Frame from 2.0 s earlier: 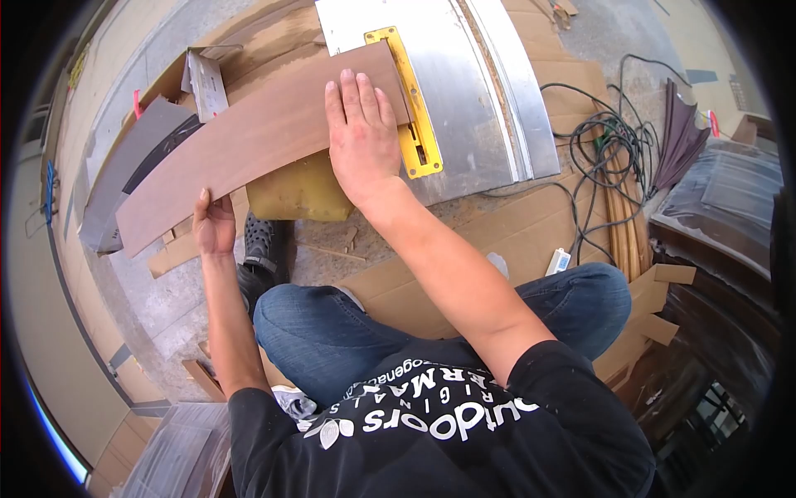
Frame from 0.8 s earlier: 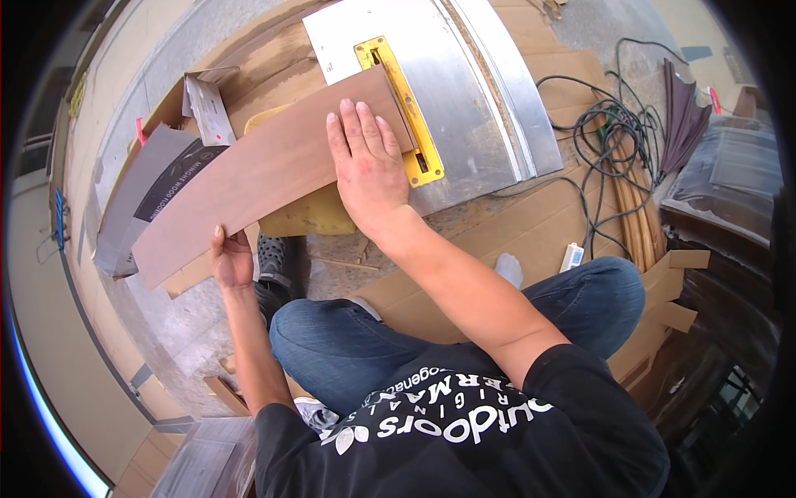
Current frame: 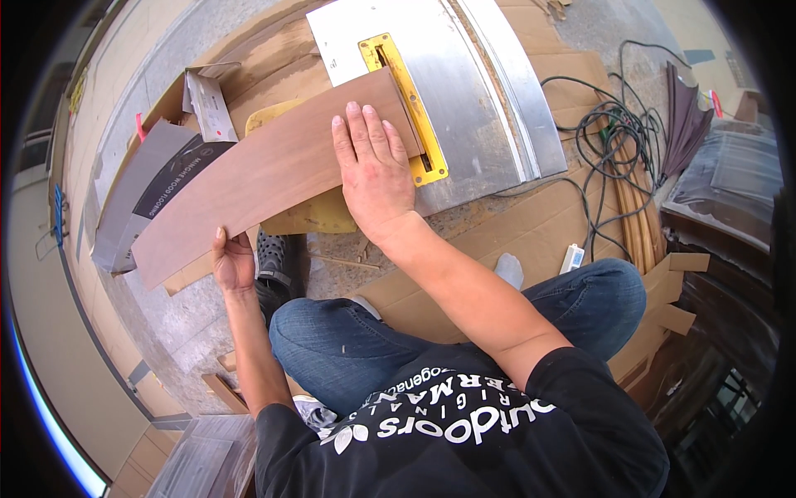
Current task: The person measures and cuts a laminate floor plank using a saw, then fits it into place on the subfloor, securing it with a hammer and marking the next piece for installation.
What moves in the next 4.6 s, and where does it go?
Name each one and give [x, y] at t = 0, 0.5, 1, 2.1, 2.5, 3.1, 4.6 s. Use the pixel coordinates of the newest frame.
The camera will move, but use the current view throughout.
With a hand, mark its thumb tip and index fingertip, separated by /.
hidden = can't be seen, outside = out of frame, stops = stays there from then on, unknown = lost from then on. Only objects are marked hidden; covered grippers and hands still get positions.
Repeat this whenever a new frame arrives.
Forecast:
short brown laminate floor plank: [274, 166] [274, 167] [275, 169] [270, 179] [265, 180] [265, 180] [239, 186]
left hand: [217, 235]/[219, 222] [218, 235]/[219, 224] [219, 238]/[219, 223] [221, 243]/[220, 228] [219, 243]/[219, 229] [220, 241]/[220, 227] [197, 259]/[193, 239]

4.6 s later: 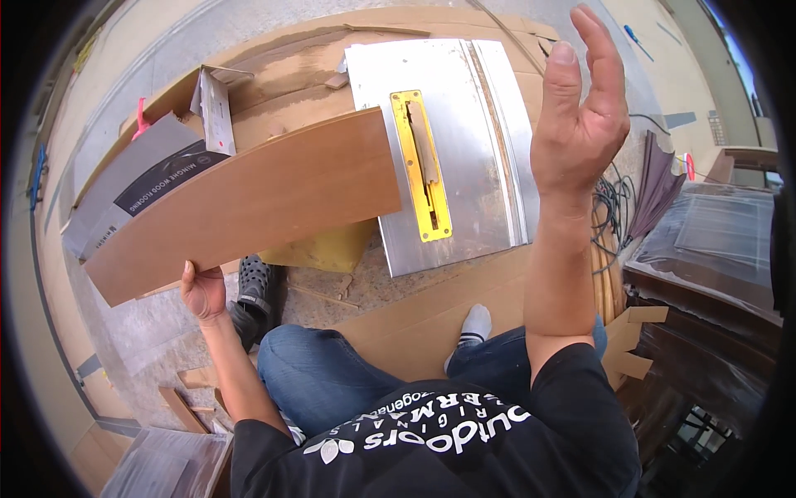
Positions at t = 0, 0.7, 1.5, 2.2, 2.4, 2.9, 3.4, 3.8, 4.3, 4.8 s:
short brown laminate floor plank: [239, 203] [160, 271] hidden hidden hidden hidden hidden outside outside outside
left hand: [184, 269]/[183, 248] [112, 355]/[110, 330] unknown
right hand: [522, 47]/[545, 11] [526, 79]/[528, 89] unknown

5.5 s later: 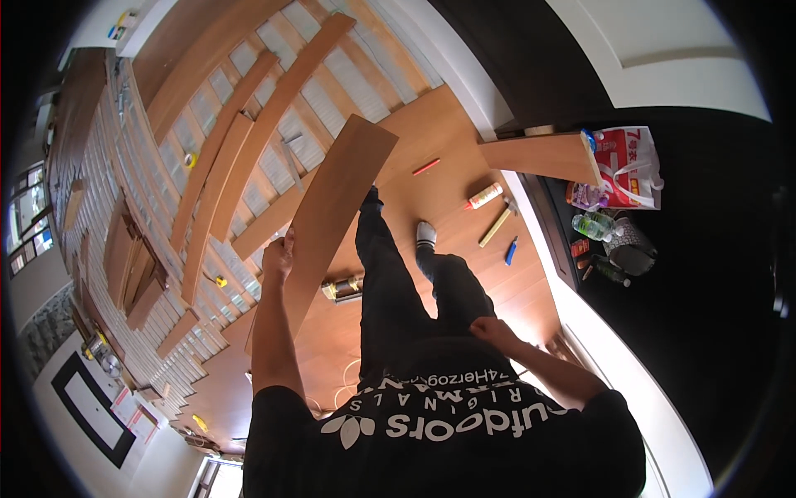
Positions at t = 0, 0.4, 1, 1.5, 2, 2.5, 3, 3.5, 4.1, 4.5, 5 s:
short brown laminate floor plank: [318, 224] [353, 129] [379, 104] [386, 108] [387, 109] [386, 110] [387, 110] [387, 108] [379, 107] [359, 118] [359, 118]
left hand: [292, 229]/[289, 249] [342, 114]/[333, 128] [366, 93]/[357, 103] [366, 100]/[359, 108] [365, 102]/[359, 110] [364, 102]/[358, 110] [364, 102]/[357, 111] [366, 103]/[357, 107] [375, 111]/[367, 105] [356, 162]/[358, 153] [304, 156]/[300, 149]
right hand: [471, 329]/[472, 329] [441, 167]/[445, 164] [426, 115]/[431, 103] stops

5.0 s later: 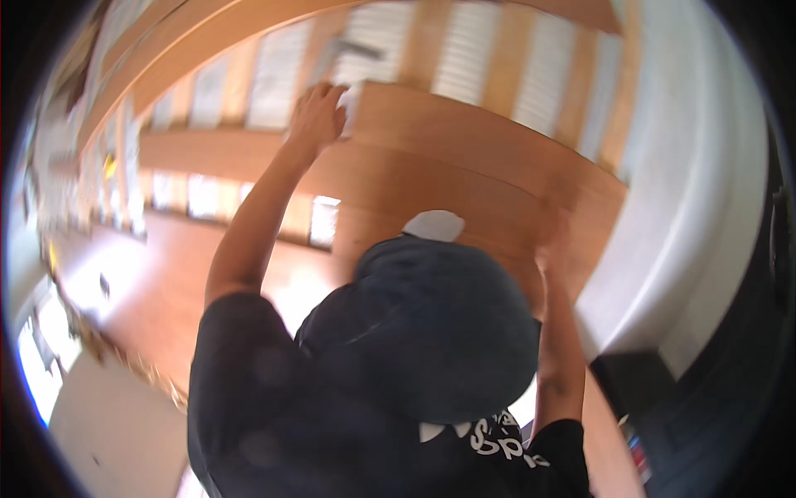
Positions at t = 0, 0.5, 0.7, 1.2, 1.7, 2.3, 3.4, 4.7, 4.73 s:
short brown laminate floor plank: [491, 143] [513, 163] [497, 143] [509, 142] [515, 151] [499, 149] [494, 147] stops
claw hammer with yellowish handle: hidden [514, 390] [514, 390] [514, 390] [505, 400] [506, 412] [554, 357] [599, 135] [597, 127]
left hand: [339, 106]/[344, 87] [462, 134]/[473, 100] [445, 124]/[446, 85] [445, 128]/[445, 91] [451, 130]/[452, 95] [474, 142]/[467, 106] [356, 91]/[333, 105] [365, 100]/[346, 107] [364, 100]/[345, 108]
right hand: [543, 230]/[561, 212] [515, 379]/[529, 377] [484, 369]/[493, 369] [480, 385]/[481, 388] [487, 389]/[482, 395] [497, 411]/[486, 415] [513, 352]/[525, 350] [596, 140]/[596, 128] [594, 132]/[593, 119]

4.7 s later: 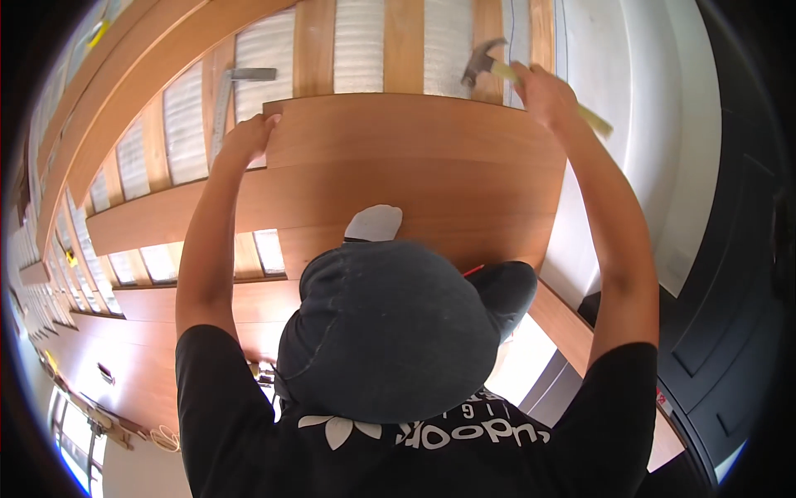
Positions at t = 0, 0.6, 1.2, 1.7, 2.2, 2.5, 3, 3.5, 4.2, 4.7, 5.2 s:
short brown laminate floor plank: [413, 128] [417, 133] [429, 132] [456, 138] stops
claw hammer with yellowish handle: [522, 81] [510, 81] [482, 68] stops
red carpenter pencil: [473, 270] [473, 270] [473, 270] [447, 283] [567, 236] [559, 228] [534, 163] [589, 132] [581, 130] stops
left hand: [277, 115]/[262, 127] [271, 122]/[252, 133] [268, 117]/[249, 125] [277, 141]/[246, 136] [351, 129]/[349, 124] [503, 189]/[503, 178] [503, 168]/[497, 163] [473, 135]/[485, 129] stops
right hand: [522, 87]/[518, 73] [498, 83]/[490, 67] [464, 239]/[459, 237] [447, 269]/[448, 267] [553, 239]/[556, 230] [557, 235]/[561, 227] [546, 162]/[545, 154] [601, 142]/[601, 145] [592, 139]/[591, 140] stops

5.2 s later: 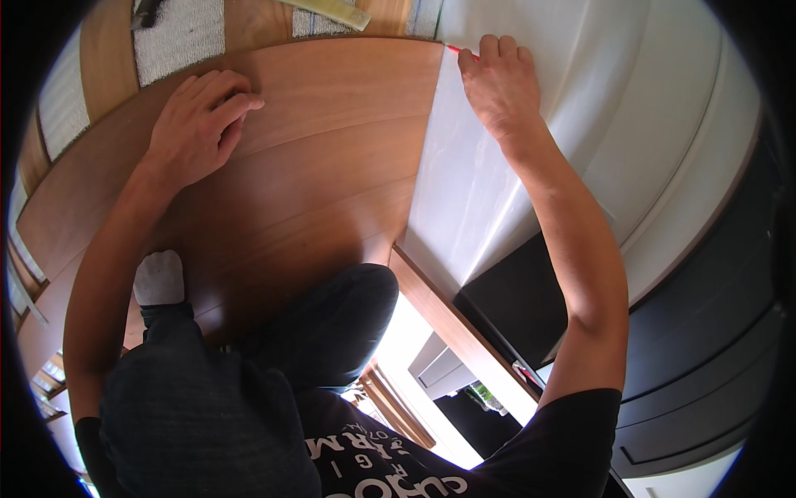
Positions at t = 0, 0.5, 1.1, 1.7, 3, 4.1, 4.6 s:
red carpenter pencil: [463, 52] [462, 53] [461, 59] [455, 75] [444, 121] [362, 296] [354, 320]
left hand: [232, 112]/[251, 101] [232, 112]/[251, 102] [231, 114]/[249, 102] [229, 112]/[248, 102] [233, 109]/[251, 100] [133, 247]/[139, 243] [127, 305]/[122, 295]
right hand: [483, 68]/[482, 71] [483, 72]/[480, 73] [478, 77]/[478, 77] [476, 89]/[475, 92] [464, 137]/[464, 140] [367, 291]/[367, 280] [361, 302]/[362, 288]

